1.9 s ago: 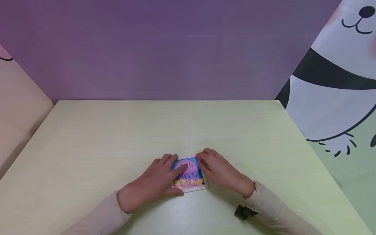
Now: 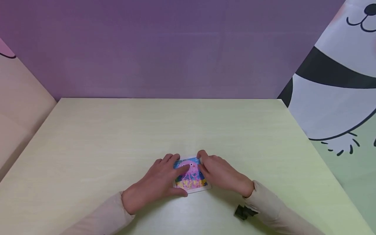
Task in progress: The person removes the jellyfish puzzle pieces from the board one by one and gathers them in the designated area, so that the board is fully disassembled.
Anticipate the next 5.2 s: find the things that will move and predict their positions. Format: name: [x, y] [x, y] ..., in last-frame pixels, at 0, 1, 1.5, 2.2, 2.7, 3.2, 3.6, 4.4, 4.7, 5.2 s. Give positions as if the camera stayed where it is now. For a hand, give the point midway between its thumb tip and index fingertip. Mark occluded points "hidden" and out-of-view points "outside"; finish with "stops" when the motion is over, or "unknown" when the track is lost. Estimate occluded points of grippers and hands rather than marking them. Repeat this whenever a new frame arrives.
blue and pink corner puzzle piece: [197, 161] [198, 163] [199, 162] [199, 164] [199, 162] [199, 162] [198, 161] [199, 156] [202, 152] [222, 139]
right hand: [205, 162] [204, 162] [204, 163] [208, 162] [203, 162] [205, 162] [205, 161] [207, 155] [210, 150] [229, 138]

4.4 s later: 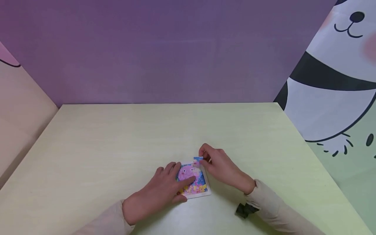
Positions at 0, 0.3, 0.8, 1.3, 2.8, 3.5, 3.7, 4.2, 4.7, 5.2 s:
blue and pink corner puzzle piece: [199, 161] [201, 157] [220, 143] [231, 137] [238, 144] stops
right hand: [206, 159] [208, 154] [227, 142] [238, 136] [244, 141] [227, 143] [216, 151] [201, 159] stops

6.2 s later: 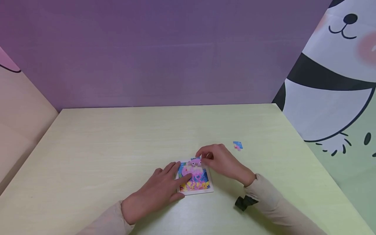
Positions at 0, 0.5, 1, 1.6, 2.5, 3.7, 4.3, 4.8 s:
pink puzzle piece with jellyfish eyes: [196, 162] [203, 153] [215, 145] [225, 143] stops
right hand: [206, 159] [214, 149] [225, 142] [234, 140] [233, 141] [192, 163] stops

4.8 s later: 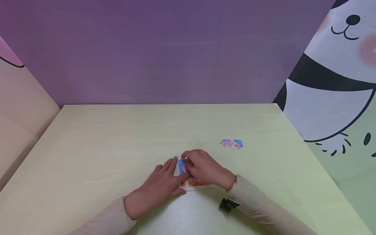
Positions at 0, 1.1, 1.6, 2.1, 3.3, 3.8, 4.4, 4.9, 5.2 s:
mostly blue corner puzzle piece: [183, 164] [182, 164] [183, 161] [191, 151] [211, 141] [212, 142] [214, 143] stops
right hand: [191, 161] [192, 161] [192, 159] [199, 149] [218, 140] [220, 140] [223, 141] stops

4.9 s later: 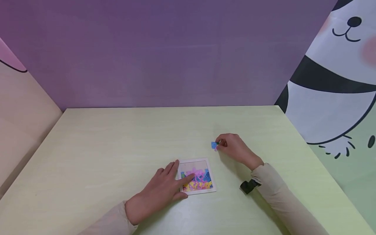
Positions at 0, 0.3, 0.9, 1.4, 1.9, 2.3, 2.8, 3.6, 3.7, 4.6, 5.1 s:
pink and dark blue edge puzzle piece: [205, 174] [205, 174] [205, 174] [205, 174] [206, 175] [206, 175] [206, 175] [207, 176] [207, 175] [216, 165] [231, 163]
right hand: [223, 144] [224, 143] [226, 145] [218, 163] [211, 174] [212, 174] [212, 174] [213, 173] [215, 173] [222, 163] [237, 160]

